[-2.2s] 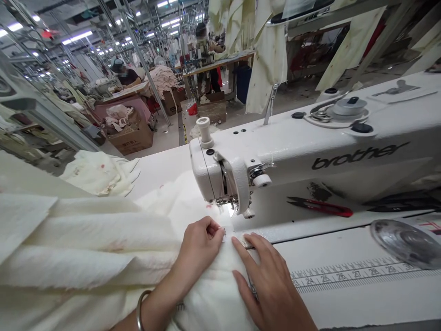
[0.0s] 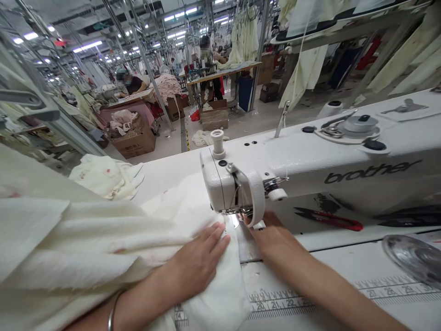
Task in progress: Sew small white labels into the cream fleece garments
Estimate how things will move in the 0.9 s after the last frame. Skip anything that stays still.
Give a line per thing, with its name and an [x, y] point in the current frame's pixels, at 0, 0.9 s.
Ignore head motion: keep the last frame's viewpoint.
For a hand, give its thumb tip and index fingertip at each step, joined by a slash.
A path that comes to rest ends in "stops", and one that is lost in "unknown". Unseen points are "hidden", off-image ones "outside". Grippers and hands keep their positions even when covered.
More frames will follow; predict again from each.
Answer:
left hand: [210, 258]/[230, 238] [209, 248]/[227, 229]
right hand: [255, 222]/[237, 214] [256, 246]/[230, 227]

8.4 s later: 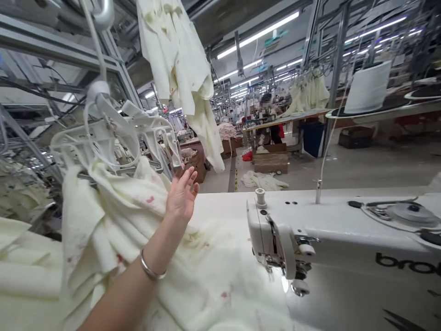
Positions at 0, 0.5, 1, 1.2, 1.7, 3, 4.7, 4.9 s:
cream fleece garment: [183, 271] [165, 264] [147, 256] [147, 256] [176, 252] [193, 260] [194, 255] [193, 253]
small white label: hidden [186, 165] outside outside [264, 285] [285, 303] [272, 283] [272, 279]
left hand: [187, 171]/[183, 164] [188, 161]/[190, 160] outside outside [256, 275]/[256, 280] [276, 294]/[275, 301] [258, 313]/[270, 292] [258, 312]/[270, 292]

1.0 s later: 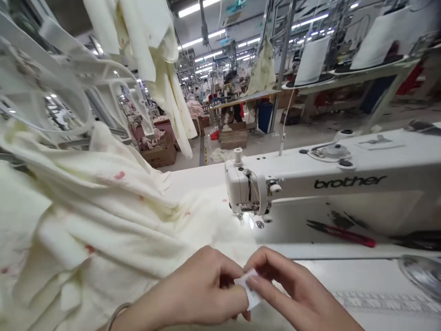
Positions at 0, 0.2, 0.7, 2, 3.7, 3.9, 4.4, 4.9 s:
cream fleece garment: [127, 234] [127, 234] [160, 225] [178, 229] [178, 224] [177, 223] [179, 222] [174, 217]
small white label: [249, 288] [240, 277] [239, 230] [253, 238] [244, 227] [244, 224] [245, 223] [244, 220]
left hand: [239, 297]/[248, 324] [244, 273]/[239, 275] [233, 225]/[233, 229] [247, 234]/[246, 239] [236, 251]/[243, 234] [235, 250]/[243, 234] [234, 246]/[243, 232] [233, 234]/[238, 227]
right hand: [252, 272]/[251, 283] [239, 263]/[247, 280] [266, 283]/[252, 265] [262, 266]/[257, 244] [267, 231]/[249, 223] [271, 244]/[248, 228] stops

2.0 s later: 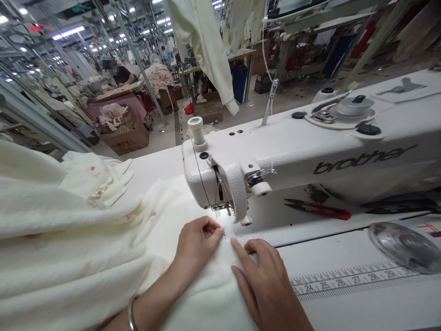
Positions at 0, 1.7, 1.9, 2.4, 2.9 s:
cream fleece garment: [124, 253] [124, 246] [122, 244] [125, 242] [118, 236]
small white label: [228, 233] [218, 222] [217, 218] [218, 217] [217, 212]
left hand: [221, 229]/[220, 233] [209, 254]/[217, 231] [208, 253]/[216, 231] [207, 248]/[216, 229] [205, 233]/[211, 223]
right hand: [239, 267]/[232, 240] [243, 223]/[223, 215] [248, 238]/[222, 222] stops

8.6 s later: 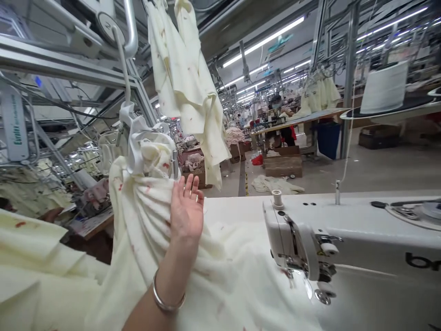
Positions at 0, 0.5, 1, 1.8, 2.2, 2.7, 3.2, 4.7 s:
cream fleece garment: [203, 267] [203, 267] [203, 267] [192, 257] [202, 262] [204, 263] [203, 264] [203, 257]
small white label: hidden [171, 186] [291, 323] [272, 271] [304, 312] [302, 311] [302, 308] [291, 286]
left hand: [177, 182]/[183, 177] [172, 190]/[172, 189] [291, 329]/outside [268, 282]/[271, 287] [296, 299]/[292, 304] [296, 301]/[294, 308] [287, 297]/[289, 294] [281, 317]/[295, 300]

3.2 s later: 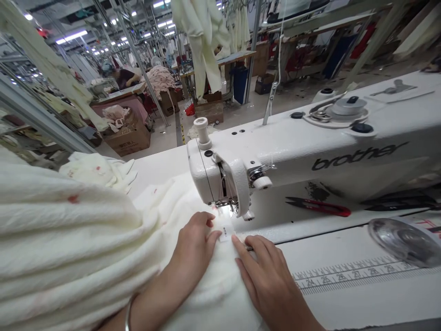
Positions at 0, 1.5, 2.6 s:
cream fleece garment: [124, 253] [125, 243] [126, 239]
small white label: [226, 233] [218, 219] [221, 212]
left hand: [215, 231]/[217, 226] [212, 248]/[221, 228] [209, 234]/[215, 222]
right hand: [245, 256]/[234, 238] [245, 233]/[223, 219] [246, 234]/[223, 219]

